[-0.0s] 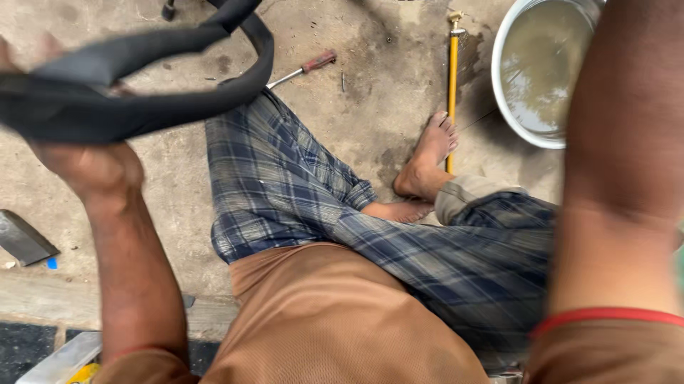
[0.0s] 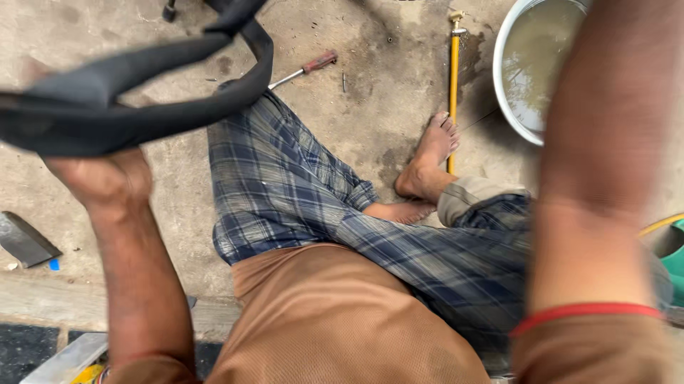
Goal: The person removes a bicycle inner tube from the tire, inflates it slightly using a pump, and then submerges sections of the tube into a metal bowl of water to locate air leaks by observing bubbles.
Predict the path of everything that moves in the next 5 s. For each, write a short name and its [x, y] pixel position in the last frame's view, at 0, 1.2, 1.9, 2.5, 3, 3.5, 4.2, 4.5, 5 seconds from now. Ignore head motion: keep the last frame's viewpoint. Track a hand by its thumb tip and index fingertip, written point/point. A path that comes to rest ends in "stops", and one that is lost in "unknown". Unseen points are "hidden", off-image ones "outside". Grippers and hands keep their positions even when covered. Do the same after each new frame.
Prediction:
black rubber inner tube: [160, 117] [233, 60] [250, 80] [225, 119] [253, 125] [258, 116] [225, 123] [229, 115] [209, 91]
small valve pin: [344, 82] hidden hidden [463, 36] [389, 172] [383, 170] [369, 156] [377, 155] hidden
left hand: [25, 111]/[76, 97] [88, 160]/[155, 116] [149, 137]/[188, 126] [193, 121]/[340, 43] [199, 130]/[374, 43] [236, 139]/[383, 49] [249, 142]/[381, 41] [290, 143]/[380, 44] [231, 114]/[326, 26]
right hand: outside [341, 77]/[341, 70] [365, 80]/[358, 81] [492, 22]/[479, 10] [450, 129]/[440, 117] [432, 136]/[425, 115] [398, 146]/[384, 122] [401, 132]/[403, 132] [466, 59]/[445, 49]

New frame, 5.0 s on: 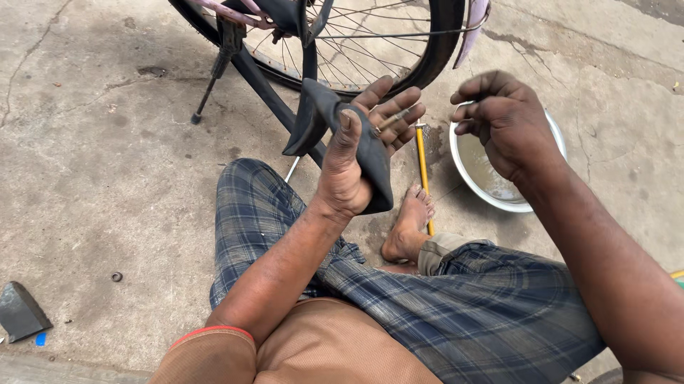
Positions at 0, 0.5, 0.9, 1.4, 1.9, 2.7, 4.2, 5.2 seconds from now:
black rubber inner tube: [321, 117] [336, 116] [351, 110] [357, 123] [351, 123] [347, 114] [361, 148] [347, 155]
left hand: [347, 119]/[389, 85] [374, 114]/[386, 100] [383, 116]/[390, 99] [391, 124]/[381, 98] [388, 128]/[369, 96] [383, 131]/[373, 102] [432, 215]/[423, 132] [386, 213]/[380, 174]
right hand: [475, 103]/[461, 98] [447, 117]/[435, 104] [409, 111]/[402, 98] [396, 131]/[393, 115] [373, 123]/[358, 131] [389, 127]/[369, 130] [582, 207]/[588, 200] [461, 216]/[458, 207]

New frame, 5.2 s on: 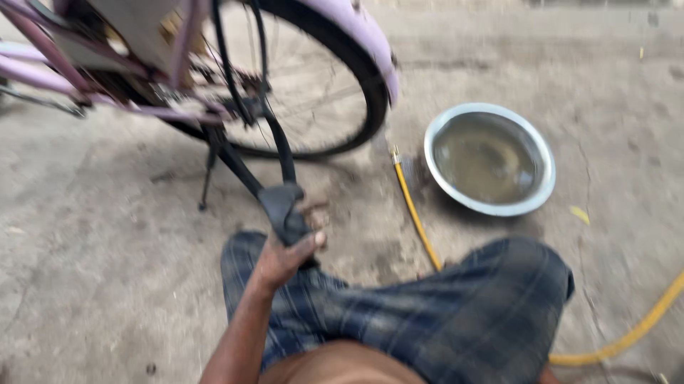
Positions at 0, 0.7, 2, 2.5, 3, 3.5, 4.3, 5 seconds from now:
black rubber inner tube: [278, 197] [319, 177] [337, 176] [327, 169] [315, 157] [316, 165] [332, 164] [363, 154]
yellow air hose with brass nozzle: [413, 211] [434, 204] [412, 204] [425, 191] [411, 208] [405, 220] [403, 233] [404, 235]
left hand: [325, 236]/[320, 202] [359, 150]/[361, 148] [390, 180]/[408, 178] [383, 181]/[384, 175] [366, 163]/[359, 145] [372, 167]/[365, 157] [383, 175]/[382, 169] [392, 183]/[375, 164]
right hand: [442, 213]/[440, 205] [493, 279]/[488, 270] [478, 155]/[484, 132] [431, 98]/[425, 113] [393, 129]/[377, 152] [386, 143]/[382, 165] [386, 154]/[388, 172] [387, 162]/[386, 178]

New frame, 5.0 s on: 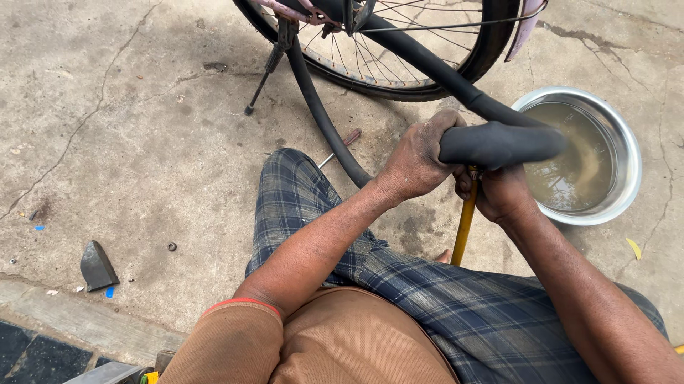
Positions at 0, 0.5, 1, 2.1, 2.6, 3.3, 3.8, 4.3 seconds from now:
black rubber inner tube: [449, 117] [448, 93] [481, 154] [485, 105] [470, 89] [454, 109] [460, 101] hidden
yellow air hose with brass nozzle: [466, 219] [548, 213] [623, 224] [606, 231] [580, 231] [540, 230] [541, 221] [544, 234]
left hand: [470, 161]/[462, 134] [458, 118]/[438, 95] [423, 135]/[414, 134] [290, 24]/[285, 14] [295, 38]/[286, 28] [267, 30]/[258, 22] [261, 35]/[257, 25] unknown
right hand: [474, 135]/[460, 152] [596, 100]/[575, 111] outside/[681, 138] [652, 137]/[654, 146] [585, 112]/[593, 119] [566, 136]/[567, 143] [556, 134]/[558, 143] [562, 143]/[562, 155]

